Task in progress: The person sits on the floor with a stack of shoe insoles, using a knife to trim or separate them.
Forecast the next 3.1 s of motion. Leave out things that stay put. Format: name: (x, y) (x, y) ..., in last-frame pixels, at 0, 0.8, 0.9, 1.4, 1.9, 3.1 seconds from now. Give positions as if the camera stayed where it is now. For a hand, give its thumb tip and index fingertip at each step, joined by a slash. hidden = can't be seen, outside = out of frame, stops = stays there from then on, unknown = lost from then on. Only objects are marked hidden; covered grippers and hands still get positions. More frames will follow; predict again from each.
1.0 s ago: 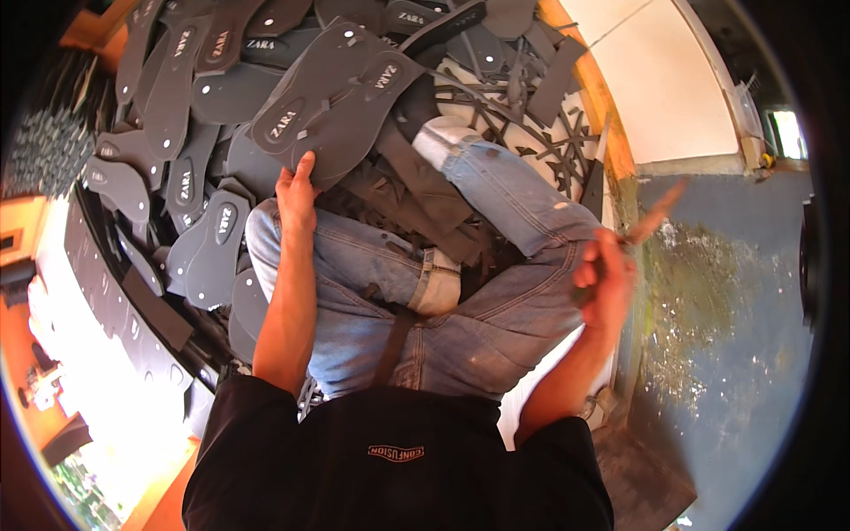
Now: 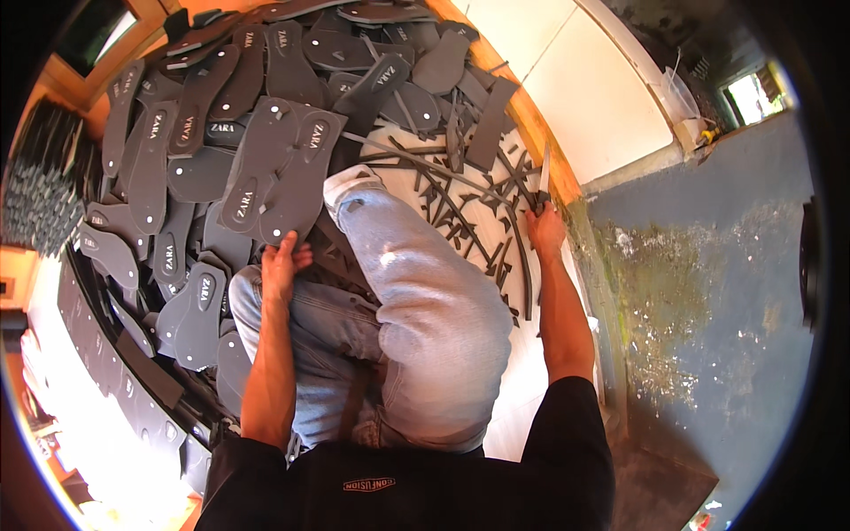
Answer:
long shiny knife with black handle: (545, 179) (343, 200) (330, 205) (356, 243) (345, 246) (345, 262)
short dark-bladed knife: hidden (382, 217) (359, 233) (345, 253) (343, 256) (355, 267)
left hand: (295, 235)/(298, 238) (342, 249)/(363, 247) (344, 251)/(356, 246) (322, 279)/(332, 300) (308, 286)/(318, 301) (301, 295)/(297, 289)
right hand: (531, 214)/(544, 211) (362, 266)/(367, 252) (353, 273)/(355, 263) (370, 263)/(372, 259) (371, 267)/(374, 272) (375, 272)/(370, 291)

